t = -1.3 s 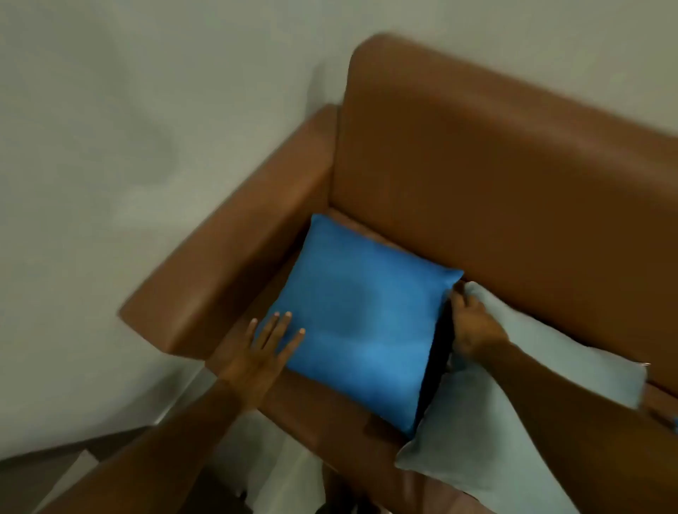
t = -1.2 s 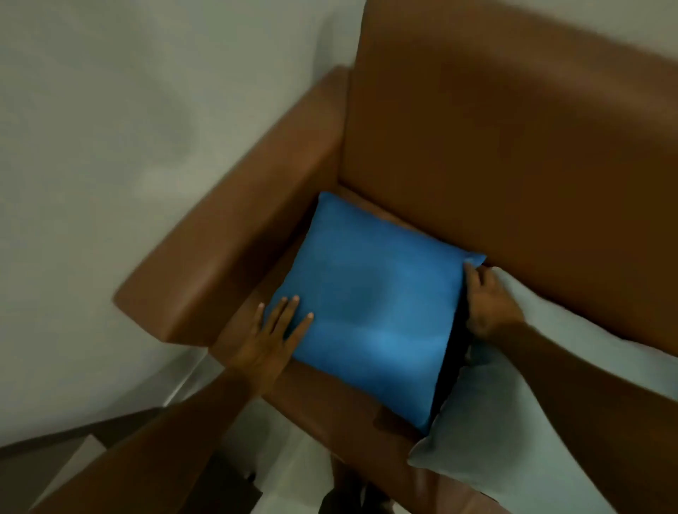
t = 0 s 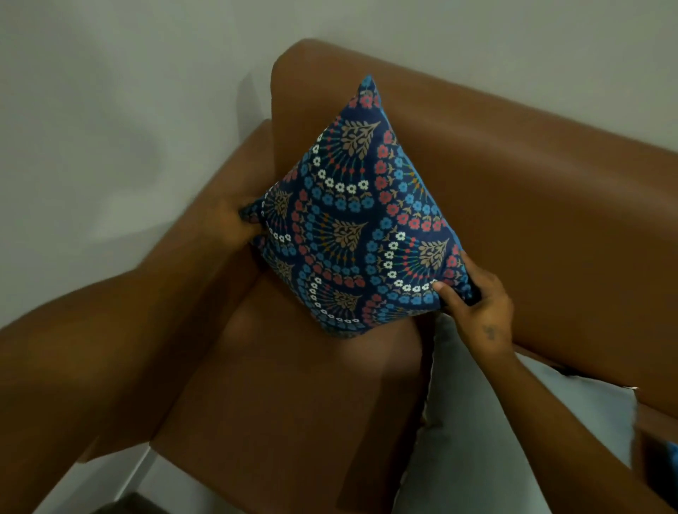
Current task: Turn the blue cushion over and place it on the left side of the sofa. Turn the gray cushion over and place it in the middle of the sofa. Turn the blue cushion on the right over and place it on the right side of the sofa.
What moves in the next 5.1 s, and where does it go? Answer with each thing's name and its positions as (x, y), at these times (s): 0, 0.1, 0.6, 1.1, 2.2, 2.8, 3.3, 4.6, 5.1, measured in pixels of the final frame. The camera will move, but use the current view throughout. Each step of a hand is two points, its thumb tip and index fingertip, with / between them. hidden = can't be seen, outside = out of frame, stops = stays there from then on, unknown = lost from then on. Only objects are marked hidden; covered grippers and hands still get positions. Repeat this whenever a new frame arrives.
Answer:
blue cushion with navy fan-patterned side: (355, 220) (357, 220) (350, 238) stops
gray cushion with cream floral side: (498, 440) (498, 440) (498, 440) (498, 440) (590, 352) (619, 348) (655, 368) stops
blue cushion with navy fan-patterned side: (671, 462) (671, 462) (671, 462) (671, 462) (671, 462) (671, 462) (671, 462) outside outside
right hand: (438, 285)/(459, 253) (431, 284)/(452, 253) (614, 406)/(621, 343) (592, 465)/(576, 407) outside outside outside outside outside

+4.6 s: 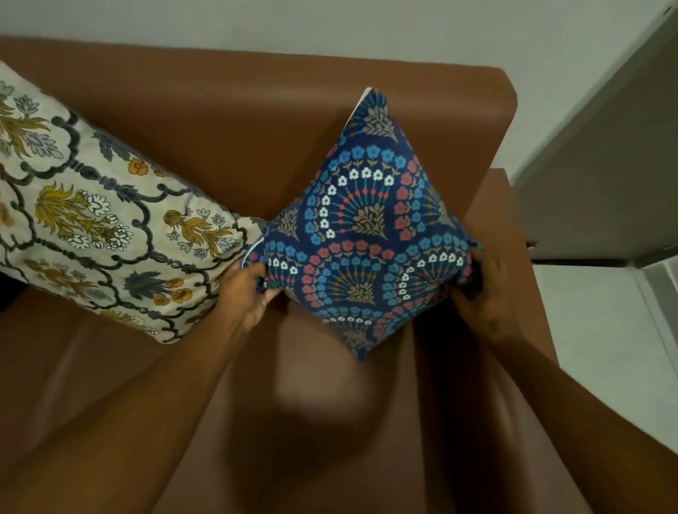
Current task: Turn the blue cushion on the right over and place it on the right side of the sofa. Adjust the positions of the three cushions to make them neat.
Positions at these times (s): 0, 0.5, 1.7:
blue cushion with navy fan-patterned side: (362, 231) (379, 249) (379, 249)
left hand: (274, 273)/(269, 254) (210, 296)/(207, 301) outside
right hand: (449, 287)/(466, 251) (400, 298)/(430, 246) outside

